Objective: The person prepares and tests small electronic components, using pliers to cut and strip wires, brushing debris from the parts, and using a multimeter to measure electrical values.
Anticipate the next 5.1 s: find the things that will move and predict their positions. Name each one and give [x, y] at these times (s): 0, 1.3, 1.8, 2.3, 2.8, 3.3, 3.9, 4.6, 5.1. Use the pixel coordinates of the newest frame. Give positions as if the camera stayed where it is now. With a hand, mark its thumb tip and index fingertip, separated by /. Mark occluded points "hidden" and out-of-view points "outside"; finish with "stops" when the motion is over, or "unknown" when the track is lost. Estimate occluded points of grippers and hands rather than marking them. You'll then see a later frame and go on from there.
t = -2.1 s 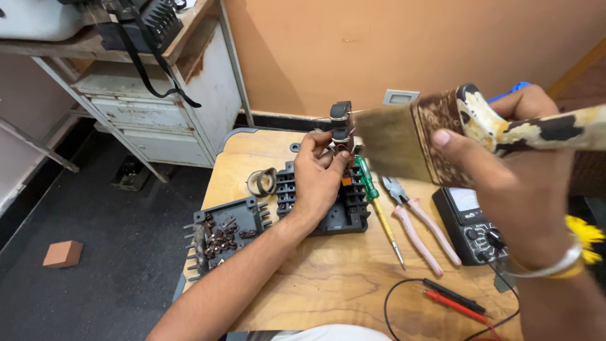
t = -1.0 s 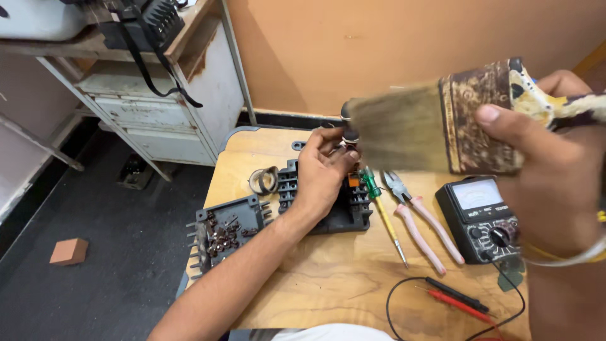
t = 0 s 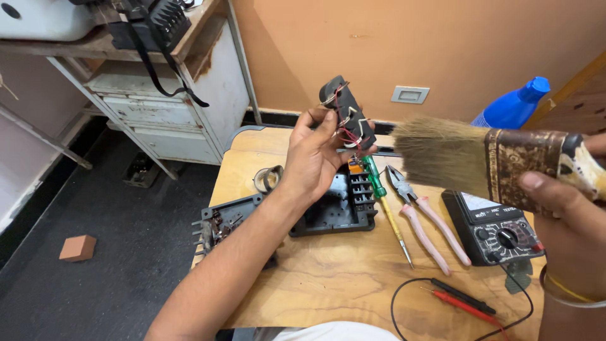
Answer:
wide paint brush: [521, 170] [442, 173] [551, 129] [555, 124] [302, 136] [259, 145] [237, 186] stops
three black coils with wired circuit board: [347, 114] [350, 139] [384, 137] [366, 130] [170, 79] [197, 108] [369, 255] [401, 263] [386, 261]
left hand: [329, 114]/[333, 114] [362, 138]/[344, 104] [369, 148]/[369, 129] [344, 142]/[348, 126] [162, 73]/[95, 34] [176, 105]/[145, 98] [364, 238]/[364, 235] [389, 280]/[395, 253] [330, 240]/[336, 229]
right hand: [517, 178]/[528, 172] [449, 182]/[489, 171] [544, 138]/[529, 112] [550, 125]/[534, 103] [312, 110]/[308, 111] [264, 136]/[280, 137] [414, 218]/[415, 210] [403, 274]/[399, 219] [402, 276]/[394, 226]

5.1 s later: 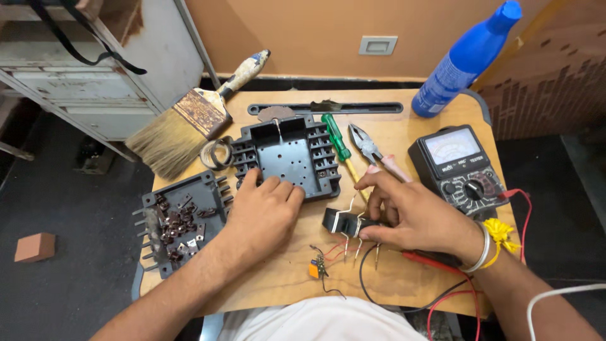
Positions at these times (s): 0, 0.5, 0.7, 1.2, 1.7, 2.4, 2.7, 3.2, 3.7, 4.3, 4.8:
three black coils with wired circuit board: [348, 224] [341, 219] [332, 211] [335, 203] [339, 199] [301, 175] [311, 160] [311, 162] [310, 167] [314, 166] [313, 162]
black plastic terminal housing: [285, 159] [256, 105] [198, 83] [190, 104] [185, 109] stops
red multimeter probe: [431, 262] [431, 262] [431, 262] [431, 262] [431, 262] [431, 262] [431, 262] [396, 251] [326, 203] [332, 223] [338, 217]
left hand: [288, 209]/[293, 196] [253, 166]/[247, 152] [203, 135]/[199, 117] [193, 148]/[187, 130] [308, 246]/[308, 189] [294, 208]/[293, 189] [300, 203]/[300, 166] [293, 206]/[292, 190] [284, 207]/[281, 191] [324, 218]/[331, 212] [305, 199]/[316, 195]
right hand: [365, 238]/[355, 186] [358, 233]/[351, 186] [347, 219]/[348, 179] [358, 198]/[355, 192] [358, 199]/[364, 192] [394, 180]/[395, 168] [406, 256]/[413, 234] [413, 261]/[410, 244] [344, 213]/[343, 200] [337, 230]/[347, 216] [340, 222]/[345, 206]

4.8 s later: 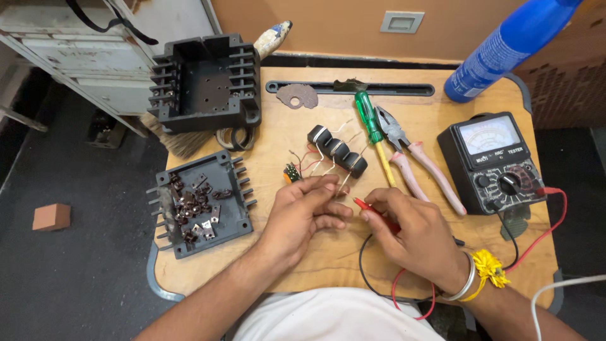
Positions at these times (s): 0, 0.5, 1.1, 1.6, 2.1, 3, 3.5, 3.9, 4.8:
red multimeter probe: [375, 213] [349, 214] [311, 220] [338, 208] [338, 211] [331, 213] [331, 214] [331, 215] [260, 196]
black multimeter probe: [458, 242] [458, 242] [458, 242] [458, 242] [458, 242] [422, 157] [384, 179] [380, 175] [353, 214]
left hand: [327, 188]/[339, 184] [326, 205]/[328, 189] [320, 192]/[330, 193] [312, 189]/[325, 190] [308, 180]/[316, 183] [308, 178]/[315, 178] [310, 180]/[316, 180] [308, 181]/[314, 180] [330, 244]/[334, 199]
right hand: [366, 215]/[372, 198] [361, 220]/[364, 209] [336, 227]/[334, 214] [339, 215]/[339, 202] [415, 216]/[412, 199] [424, 158]/[425, 150] [379, 184]/[380, 164] [376, 184]/[377, 165] [340, 225]/[348, 219]

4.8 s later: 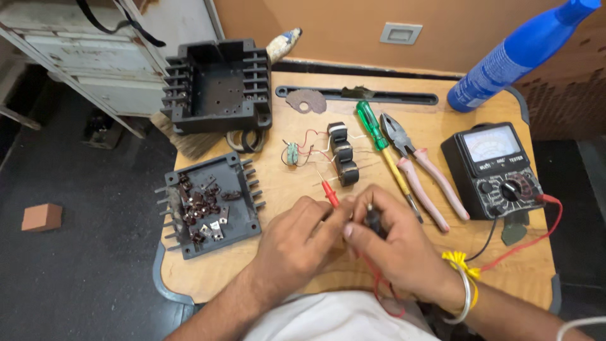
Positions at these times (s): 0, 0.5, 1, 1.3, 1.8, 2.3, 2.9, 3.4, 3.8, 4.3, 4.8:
red multimeter probe: [332, 197] [299, 231] [304, 227] [302, 223] [303, 226] [304, 224] [305, 227] [304, 228] [305, 214] [304, 204] [303, 203]
black multimeter probe: [373, 218] [454, 195] [424, 197] [403, 191] [405, 199] [402, 198] [401, 198] [406, 196] stops
left hand: [343, 248]/[349, 203] [310, 219]/[302, 212] [313, 218]/[308, 215] [311, 216]/[309, 212] [312, 218]/[308, 216] [313, 217]/[308, 217] [313, 218]/[309, 220] [313, 218]/[311, 214] [314, 205]/[312, 196] [312, 197]/[310, 190] [312, 195]/[309, 190]
right hand: [351, 229]/[358, 223] [461, 198]/[456, 182] [415, 184]/[416, 180] [398, 194]/[399, 186] [401, 198]/[400, 189] [397, 196]/[398, 190] stops

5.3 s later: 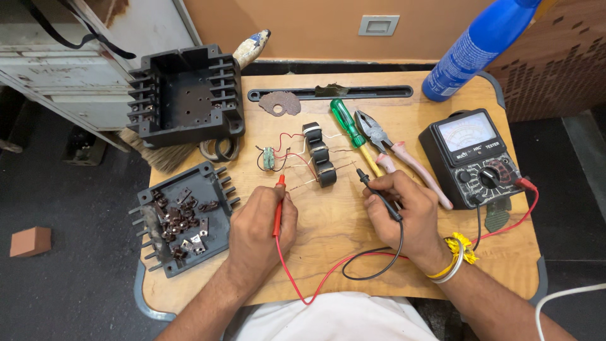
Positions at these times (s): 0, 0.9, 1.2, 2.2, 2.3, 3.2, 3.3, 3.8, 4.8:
black multimeter probe: [379, 194] [395, 166] [380, 180] [374, 183] [374, 182] [374, 182] [374, 182] [374, 181] [377, 167]
right hand: [372, 195]/[375, 186] [390, 168]/[387, 152] [375, 184]/[384, 175] [368, 187]/[380, 181] [369, 186]/[380, 180] [369, 186]/[380, 179] [369, 186]/[380, 179] [370, 185]/[380, 179] [372, 168]/[381, 161]

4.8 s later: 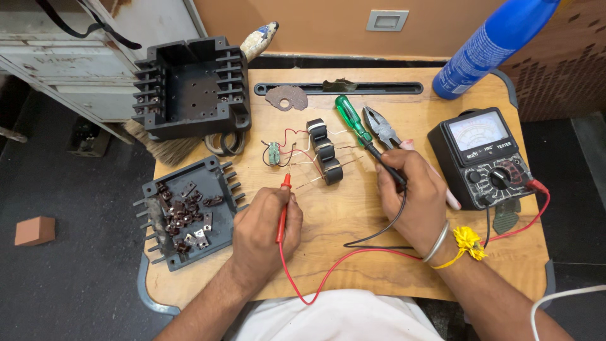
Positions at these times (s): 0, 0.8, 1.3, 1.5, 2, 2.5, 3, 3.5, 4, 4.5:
red multimeter probe: [283, 210] [277, 201] [278, 201] [279, 202] [279, 202] [278, 202] [279, 202] [279, 203] [277, 219] [287, 239]
black multimeter probe: [385, 165] [383, 167] [384, 164] [384, 166] [384, 166] [387, 166] [386, 167] [383, 168] [396, 175] [384, 194]
left hand: [293, 199]/[287, 193] [288, 190]/[281, 183] [286, 192]/[280, 186] [288, 194]/[282, 187] [287, 194]/[282, 188] [287, 193]/[281, 187] [288, 194]/[282, 189] [288, 193]/[281, 189] [286, 202]/[278, 196] [296, 226]/[291, 223]
right hand: [381, 166]/[390, 159] [378, 168]/[387, 161] [379, 166]/[389, 159] [379, 167]/[389, 161] [379, 166]/[388, 161] [380, 166]/[391, 160] [380, 167]/[390, 162] [377, 168]/[386, 163] [390, 175]/[402, 171] [379, 195]/[392, 191]

